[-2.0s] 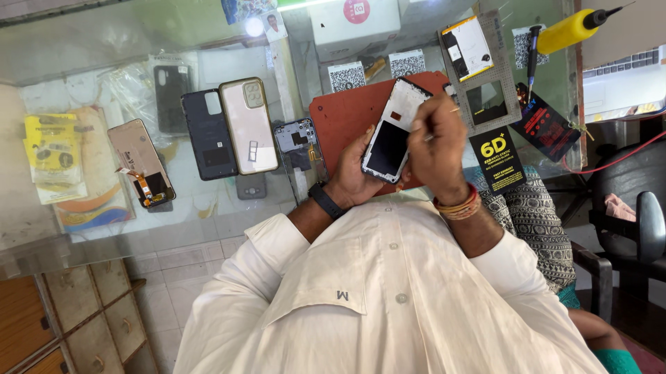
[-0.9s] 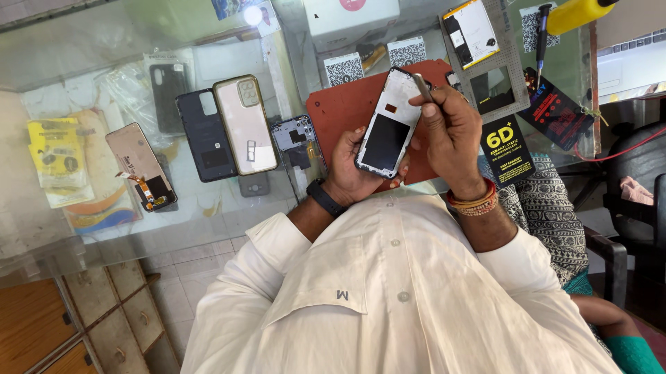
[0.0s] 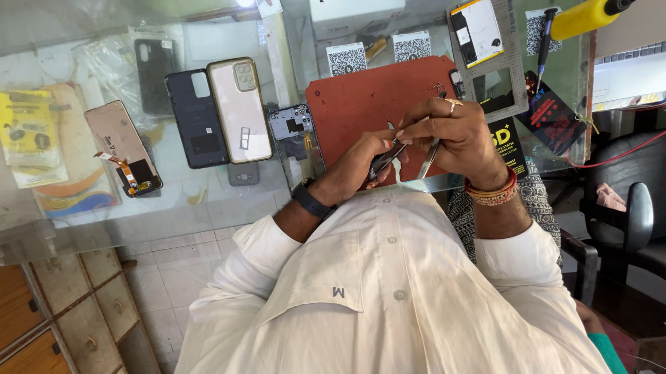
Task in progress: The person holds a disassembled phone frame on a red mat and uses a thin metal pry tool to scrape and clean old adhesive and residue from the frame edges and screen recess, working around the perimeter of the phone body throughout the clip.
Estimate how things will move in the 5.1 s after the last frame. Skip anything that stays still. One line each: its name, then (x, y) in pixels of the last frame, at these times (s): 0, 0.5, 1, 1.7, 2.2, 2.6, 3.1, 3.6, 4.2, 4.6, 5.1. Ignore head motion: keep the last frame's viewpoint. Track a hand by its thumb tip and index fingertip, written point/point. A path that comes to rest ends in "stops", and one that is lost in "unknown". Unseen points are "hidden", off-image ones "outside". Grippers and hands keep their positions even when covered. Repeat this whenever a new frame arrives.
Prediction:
disassembled phone frame: (391, 153) (389, 155) (386, 143) (386, 135) stops
metal tweezers (pry tool): (431, 155) (423, 157) (409, 145) (397, 105) (393, 106) (393, 106) (391, 106) (390, 104) (388, 107) (384, 107) (387, 113)
left hand: (384, 139)/(406, 155) (381, 145)/(394, 166) (361, 112)/(392, 129) (361, 116)/(370, 112) (360, 115)/(364, 112) (359, 114)/(364, 112) (358, 113)/(362, 111) (356, 112)/(362, 110) (353, 113)/(359, 112) (359, 116)/(359, 113) (360, 118)/(362, 116)
right hand: (406, 138)/(402, 133) (415, 139)/(397, 138) (389, 133)/(386, 124) (382, 117)/(381, 110) (377, 114)/(381, 110) (377, 114)/(378, 108) (376, 111)/(373, 105) (374, 110)/(374, 103) (374, 111)/(373, 104) (374, 114)/(373, 104) (380, 121)/(375, 113)

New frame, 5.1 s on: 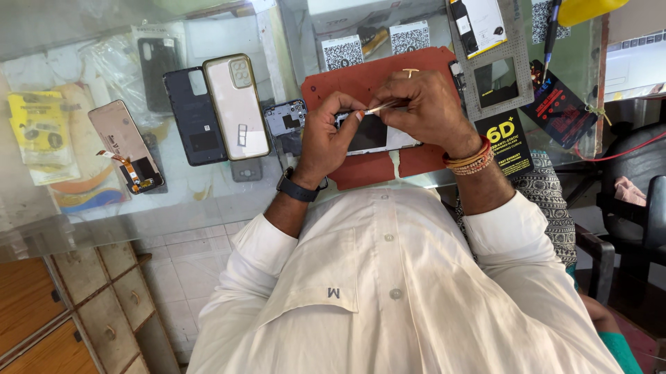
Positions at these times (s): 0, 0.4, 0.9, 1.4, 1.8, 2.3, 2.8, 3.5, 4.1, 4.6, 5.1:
disassembled phone frame: (382, 131) (382, 132) (383, 129) (385, 128) (382, 131) (382, 140) (383, 133) (396, 138) (402, 143) (390, 122) (376, 112)
metal tweezers (pry tool): (387, 106) (391, 109) (396, 105) (407, 107) (411, 135) (403, 165) (425, 125) (442, 106) (420, 85) (418, 101) (416, 116)
left hand: (360, 111)/(362, 109) (358, 110)/(359, 109) (358, 109)/(358, 106) (359, 114)/(359, 106) (365, 124)/(365, 115) (367, 130)/(367, 126) (362, 116)/(364, 113) (370, 122)/(372, 104) (375, 120)/(420, 136) (360, 111)/(406, 126) (348, 108)/(385, 112)
right hand: (379, 114)/(374, 105) (375, 113)/(374, 105) (375, 110)/(371, 102) (400, 107)/(397, 101) (392, 115)/(399, 113) (394, 131)/(387, 128) (411, 113)/(416, 97) (422, 105)/(424, 102) (405, 99)/(407, 87) (407, 61)/(410, 57) (385, 120)/(384, 107)

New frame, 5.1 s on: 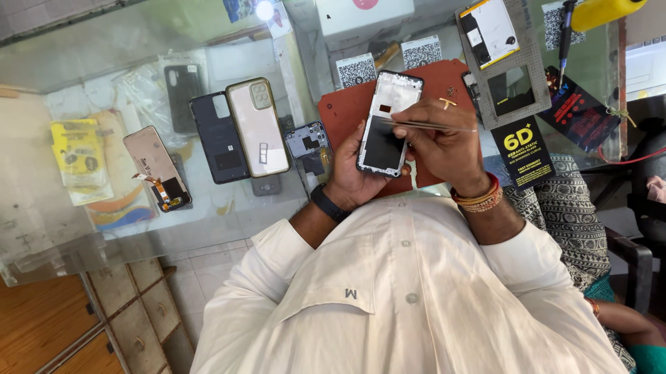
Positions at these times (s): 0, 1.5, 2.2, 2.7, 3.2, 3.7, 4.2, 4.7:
metal tweezers (pry tool): (429, 126) (411, 127) (411, 132) (410, 133) (412, 131) (409, 118) (402, 92) (407, 105)
right hand: (398, 130)/(397, 118) (383, 133)/(382, 123) (383, 138)/(382, 129) (382, 137)/(380, 129) (384, 135)/(382, 128) (379, 129)/(382, 124) (377, 113)/(384, 110) (379, 121)/(382, 120)

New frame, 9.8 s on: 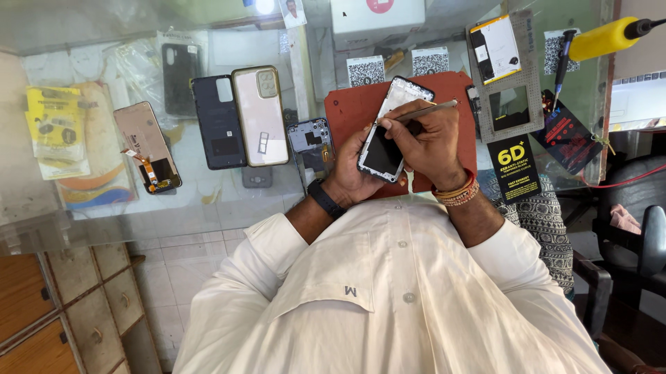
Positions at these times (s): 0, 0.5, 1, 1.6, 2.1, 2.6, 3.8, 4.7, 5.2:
disassembled phone frame: (394, 129) (394, 129) (394, 129) (395, 129) (394, 128) (394, 130) (393, 136) (387, 142) (387, 143)
metal tweezers (pry tool): (417, 113) (418, 113) (417, 112) (417, 110) (418, 108) (418, 111) (432, 115) (420, 121) (419, 122)

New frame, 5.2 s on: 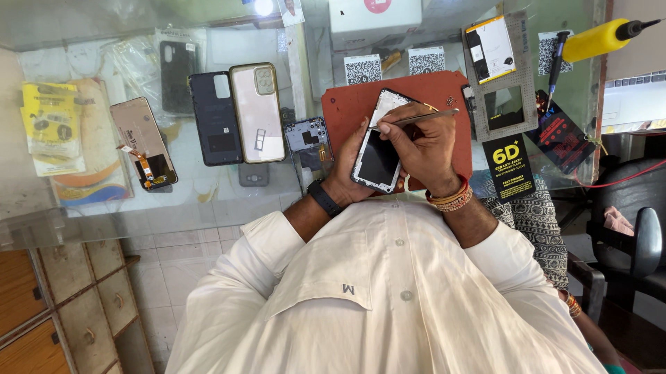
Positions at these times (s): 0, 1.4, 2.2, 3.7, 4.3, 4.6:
metal tweezers (pry tool): (416, 118) (417, 113) (419, 106) (417, 108) (417, 104) (418, 109)

